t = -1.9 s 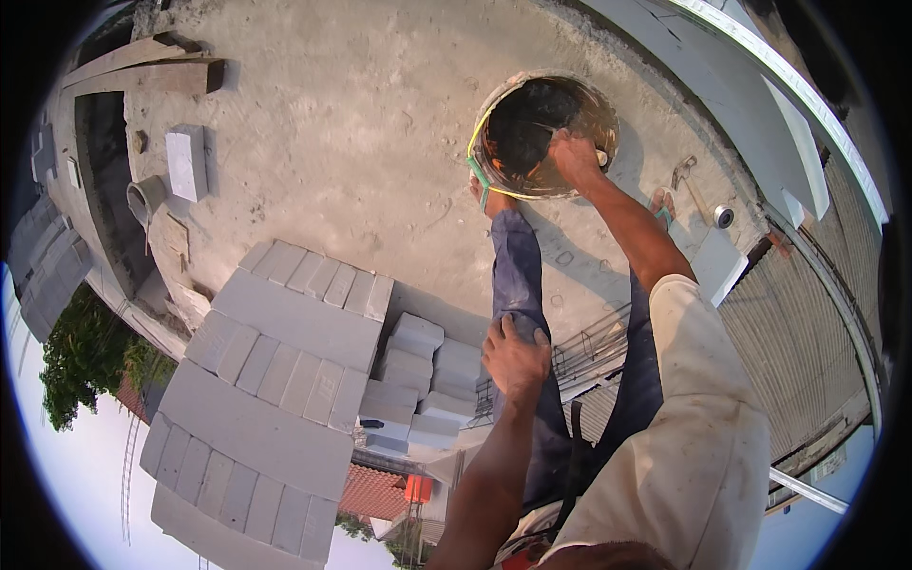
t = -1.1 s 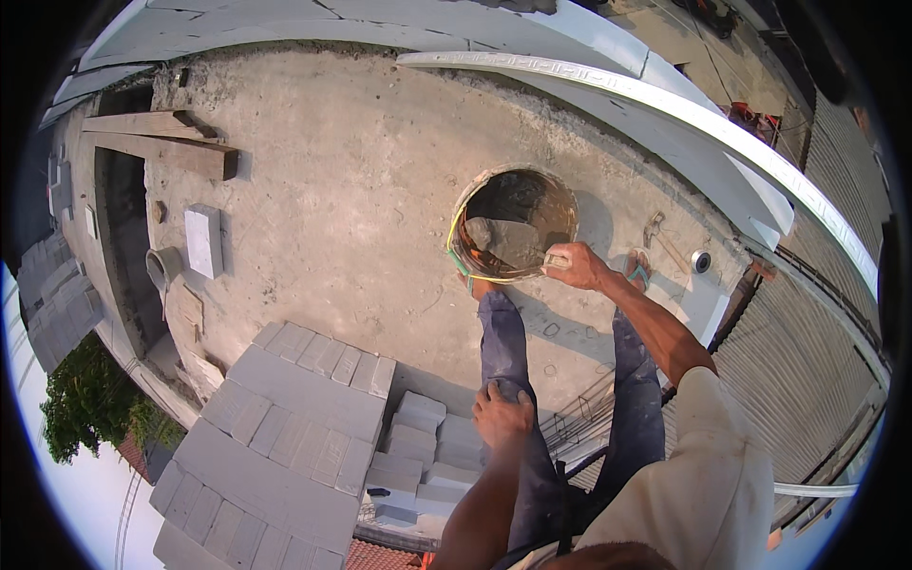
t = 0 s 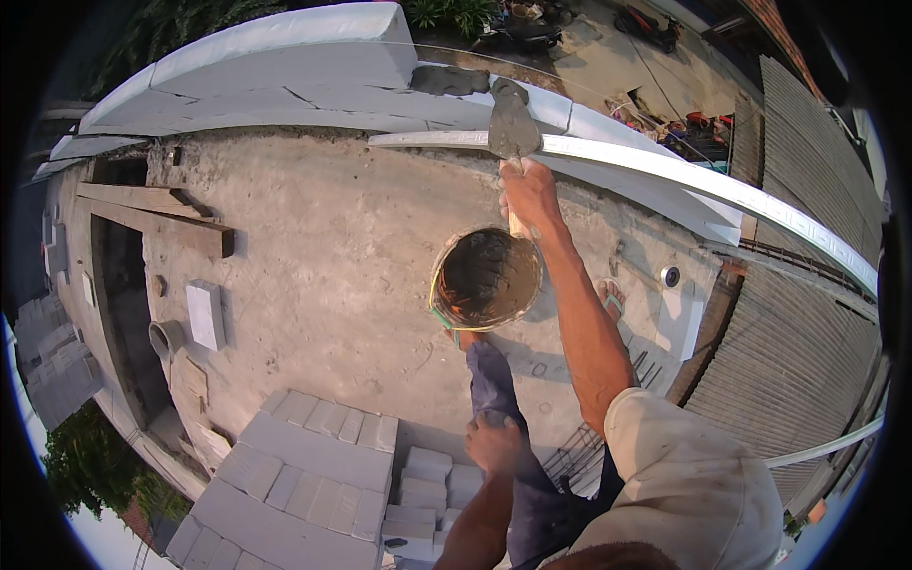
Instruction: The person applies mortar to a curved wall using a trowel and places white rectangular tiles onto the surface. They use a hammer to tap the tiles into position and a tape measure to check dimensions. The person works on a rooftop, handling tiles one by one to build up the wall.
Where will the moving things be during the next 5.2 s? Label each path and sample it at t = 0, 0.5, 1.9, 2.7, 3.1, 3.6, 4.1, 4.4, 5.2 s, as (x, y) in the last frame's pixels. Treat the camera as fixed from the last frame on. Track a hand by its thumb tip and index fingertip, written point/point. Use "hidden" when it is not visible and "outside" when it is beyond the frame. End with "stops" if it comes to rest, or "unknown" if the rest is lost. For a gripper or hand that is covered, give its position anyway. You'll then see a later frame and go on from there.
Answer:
wooden-handled trowel: (513, 140) (495, 130) (501, 289) (563, 271) (633, 154) (619, 141) (606, 129) (623, 157) (496, 268)
left hand: (508, 422)/(481, 416) (507, 422)/(481, 417) (515, 429)/(488, 422) (519, 426)/(490, 420) (524, 419)/(493, 413) (528, 419)/(497, 415) (524, 421)/(496, 414) (523, 420)/(494, 413) (519, 427)/(491, 423)
right hand: (502, 165)/(503, 175) (470, 149)/(474, 158) (523, 301)/(521, 299) (584, 294)/(583, 278) (654, 202)/(655, 181) (640, 181)/(641, 152) (626, 146)/(626, 137) (652, 204)/(652, 187) (517, 283)/(514, 280)

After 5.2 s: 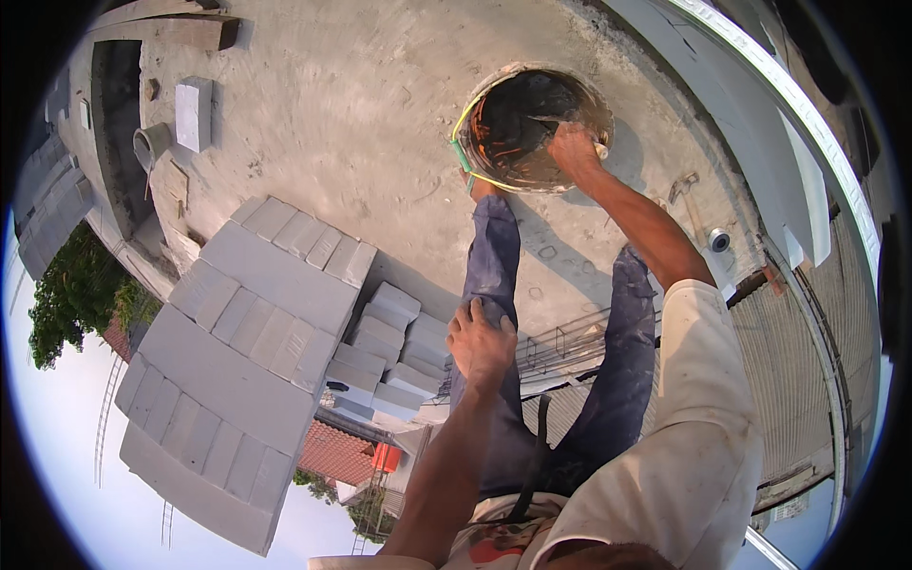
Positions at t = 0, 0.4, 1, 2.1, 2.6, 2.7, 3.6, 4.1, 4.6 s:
wooden-handled trowel: (550, 123) (548, 149) (635, 176) (767, 203) (795, 132) (802, 147) (540, 130) (539, 148) (532, 161)
right hand: (568, 151)/(566, 145) (575, 171)/(573, 163) (649, 213)/(652, 191) (738, 217)/(750, 206) (762, 176)/(764, 170) (772, 188)/(778, 183) (552, 161)/(556, 152) (548, 172)/(548, 169) (554, 188)/(564, 180)

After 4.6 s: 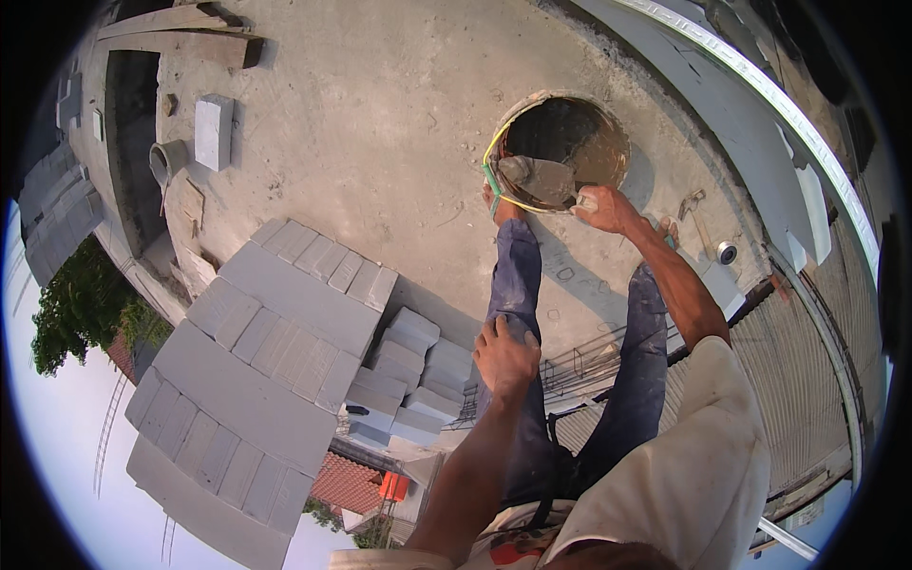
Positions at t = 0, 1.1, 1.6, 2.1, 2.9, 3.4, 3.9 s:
wooden-handled trowel: (554, 187) outside outside (529, 102) (578, 189) stops
large white rectangular block: (207, 516) (207, 516) (207, 516) (207, 516) (207, 516) (207, 516) (228, 523)
left hand: (527, 334)/(499, 316) (516, 330)/(490, 312) (518, 331)/(490, 313) (530, 332)/(502, 316) (578, 347)/(546, 330) (403, 462)/(405, 444) (290, 553)/(297, 541)
right hand: (576, 211)/(584, 203) outside outside (503, 160)/(520, 141) (696, 306)/(676, 272) (538, 338)/(547, 312) (193, 449)/(190, 416)

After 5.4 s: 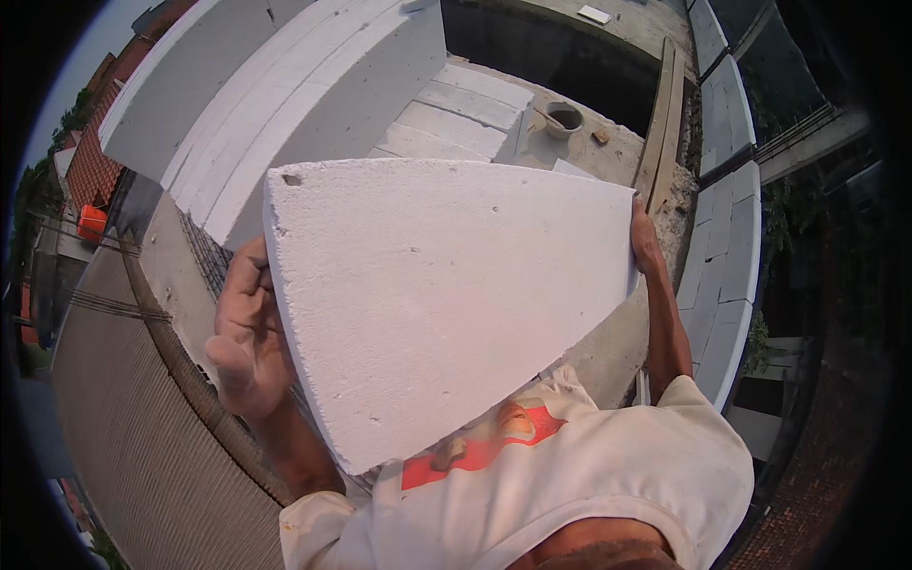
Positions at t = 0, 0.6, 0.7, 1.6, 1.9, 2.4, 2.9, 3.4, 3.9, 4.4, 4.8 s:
large white rectangular block: (442, 292) (507, 422) (525, 438) (611, 495) (687, 515) (690, 501) (659, 487) (655, 475) (655, 473) stops
left hand: (220, 369)/(282, 237) (510, 367)/(556, 375) (520, 386)/(549, 393) (604, 446)/(613, 452) (606, 431)/(595, 421) (433, 498)/(426, 504) (458, 526)/(437, 522) (454, 538)/(445, 541) (467, 537)/(459, 542) (464, 531)/(453, 533) (470, 526)/(456, 527)
right hand: (637, 196)/(620, 207) (574, 479)/(558, 480) (572, 502)/(557, 496) (611, 543)/(638, 524) (685, 530)/(713, 516) (684, 516)/(702, 511) (650, 504)/(667, 500) (647, 494)/(663, 491) (643, 493)/(662, 490) stops

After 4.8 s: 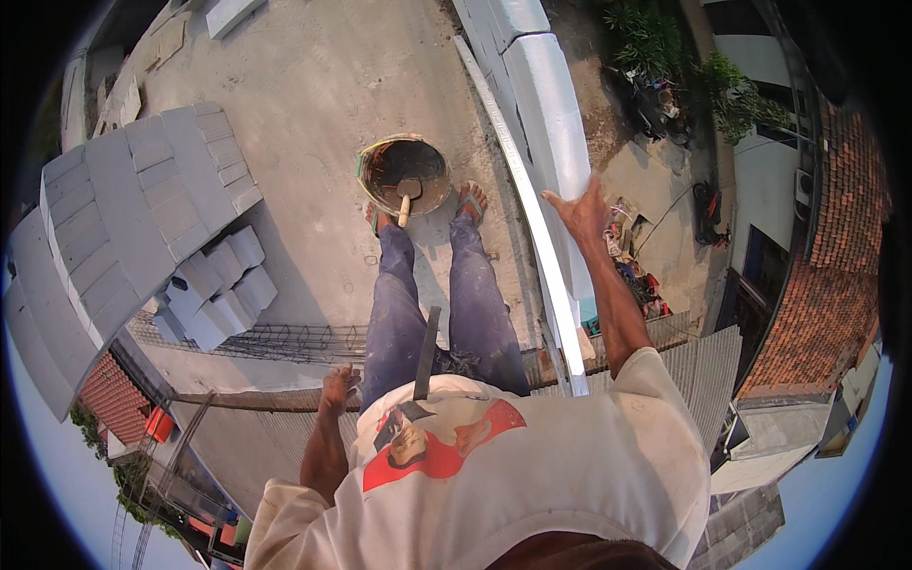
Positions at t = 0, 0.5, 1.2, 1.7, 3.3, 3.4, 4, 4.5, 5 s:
large white rectangular block: (556, 145) (556, 148) (553, 163) (553, 163) (553, 163) (553, 163) (548, 178) (542, 177) (541, 174)
wooden-handled claw hammer: hidden hidden hidden (504, 292) (448, 331) (467, 331) (526, 293) stops
left hand: (347, 364)/(352, 367) (348, 358)/(353, 361) (323, 304)/(323, 305) (338, 311)/(334, 263) (403, 219)/(407, 198) (456, 188)/(468, 168) (545, 179)/(597, 202) stops
right hand: (546, 196)/(591, 172) (543, 196)/(590, 174) (472, 242)/(511, 208) (412, 319)/(421, 313) (449, 313)/(442, 311) (458, 310)/(449, 307) (470, 294)/(471, 290) (514, 291)/(523, 284) (500, 296)/(512, 289)

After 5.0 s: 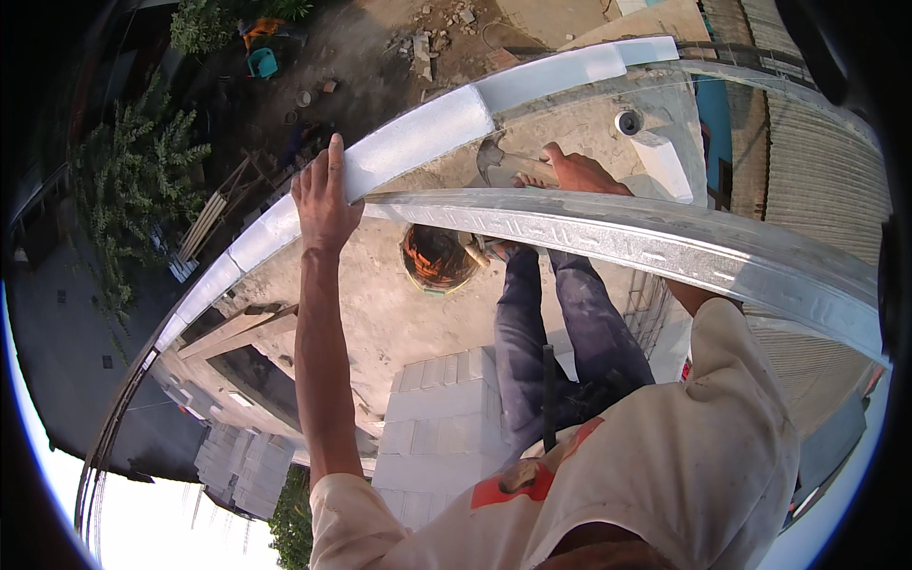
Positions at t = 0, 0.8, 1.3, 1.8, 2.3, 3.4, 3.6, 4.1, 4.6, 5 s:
large white rectangular block: (382, 155) (384, 150) (385, 144) (362, 158) (349, 166) (323, 170) stops
wooden-handled claw hammer: (530, 167) (563, 138) (548, 137) (557, 154) (463, 313) (343, 204) (357, 201) (415, 326) (486, 370) (499, 357)
left hand: (356, 194)/(339, 135) (356, 189)/(342, 136) (358, 187)/(345, 134) (363, 180)/(348, 129) (278, 227)/(244, 234) (283, 229)/(247, 236) (285, 229)/(247, 236) (396, 304)/(422, 282) (528, 338)/(534, 336) (543, 329)/(546, 331)
right hand: (555, 186)/(553, 160) (552, 150)/(564, 117) (546, 162)/(552, 131) (567, 161)/(566, 144) (535, 302)/(510, 264) (383, 225)/(330, 206) (399, 223)/(348, 196) (463, 316)/(443, 278) (472, 253)/(468, 237) (482, 236)/(482, 220)

